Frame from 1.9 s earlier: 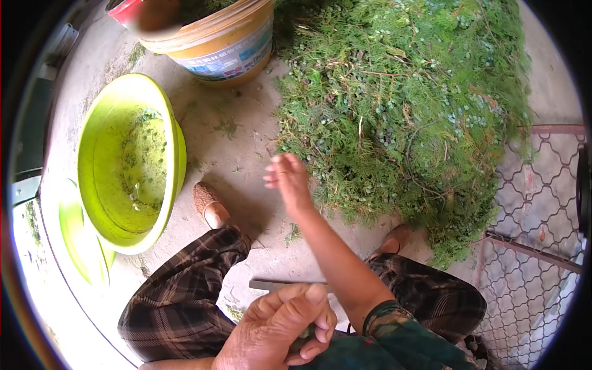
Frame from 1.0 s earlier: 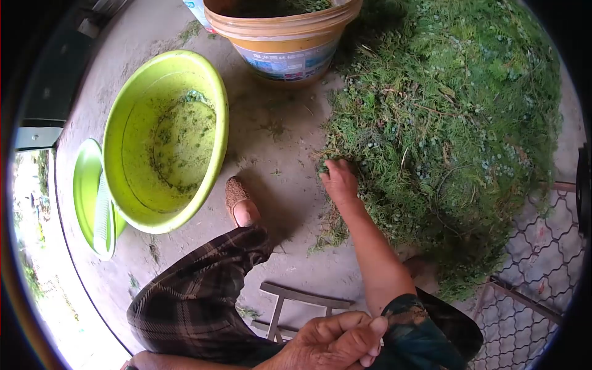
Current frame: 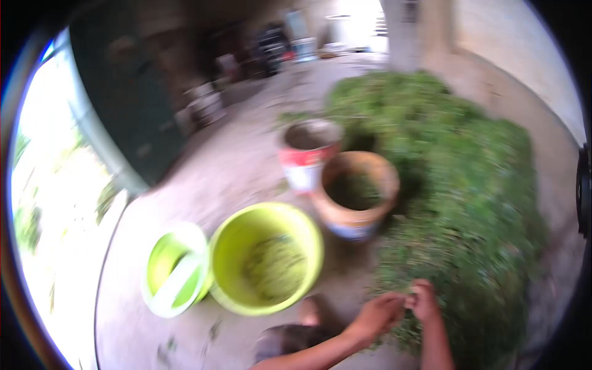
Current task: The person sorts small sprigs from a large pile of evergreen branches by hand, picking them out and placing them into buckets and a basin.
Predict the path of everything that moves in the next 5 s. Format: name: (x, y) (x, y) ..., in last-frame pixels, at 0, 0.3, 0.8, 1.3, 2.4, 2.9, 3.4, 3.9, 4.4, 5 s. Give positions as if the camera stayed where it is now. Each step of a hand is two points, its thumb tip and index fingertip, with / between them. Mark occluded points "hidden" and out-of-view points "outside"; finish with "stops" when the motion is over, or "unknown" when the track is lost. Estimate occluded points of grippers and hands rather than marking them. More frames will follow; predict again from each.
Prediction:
handful of small green cypress cones: hidden hidden hidden hidden hidden hidden hidden hidden (493, 281) (482, 285)
tiny green sprig with cones: (409, 294) (423, 291) (438, 296) (442, 294) hidden hidden hidden hidden hidden hidden
brown-stemmed evergreen sprig: hidden hidden hidden hidden (444, 265) (448, 278) (434, 273) (437, 323) (430, 340) hidden
thin dark evergreen sprig: hidden hidden hidden hidden hidden hidden (421, 259) (436, 289) (425, 305) (423, 319)
left hand: (400, 303)/(406, 297) (416, 292)/(419, 278) (434, 297)/(432, 300) (436, 302)/(432, 310) (414, 266)/(420, 266) (424, 286)/(420, 293) (425, 269)/(424, 277) (440, 303)/(429, 311) (415, 313)/(412, 314) (417, 319)/(413, 317)
right hand: (416, 288)/(417, 286) (428, 287)/(424, 286) (449, 290)/(439, 289) (446, 294)/(444, 291) (446, 292)/(438, 302) (478, 275)/(464, 283) (432, 313)/(424, 321) (451, 304)/(455, 293) (491, 283)/(486, 281) (437, 305)/(434, 306)

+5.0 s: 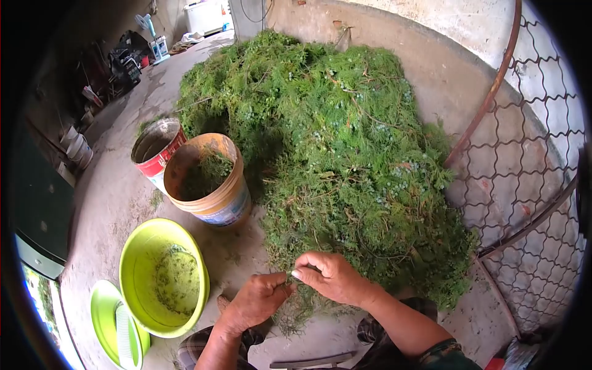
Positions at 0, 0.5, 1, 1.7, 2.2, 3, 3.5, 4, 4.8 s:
handful of small green cypress cones: (351, 232) (345, 237) (341, 251) (328, 254) (337, 253) (263, 292) (193, 285) hidden hidden
thin dark evergreen sprig: (294, 291) (276, 282) (241, 289) (276, 299) (296, 361) stops
left hand: (287, 293)/(281, 293) (263, 255)/(272, 269) (223, 260)/(234, 259) (275, 285)/(275, 295) (272, 350)/(270, 350) (244, 274)/(250, 265) (257, 283)/(259, 270) (197, 267)/(204, 258) (243, 269)/(248, 263)
right hand: (296, 274)/(297, 274) (360, 219)/(343, 225) (343, 227)/(338, 245) (326, 237)/(319, 242) (335, 237)/(328, 242) (262, 277)/(256, 275) (202, 266)/(200, 272) (317, 285)/(318, 286) (339, 219)/(340, 219)

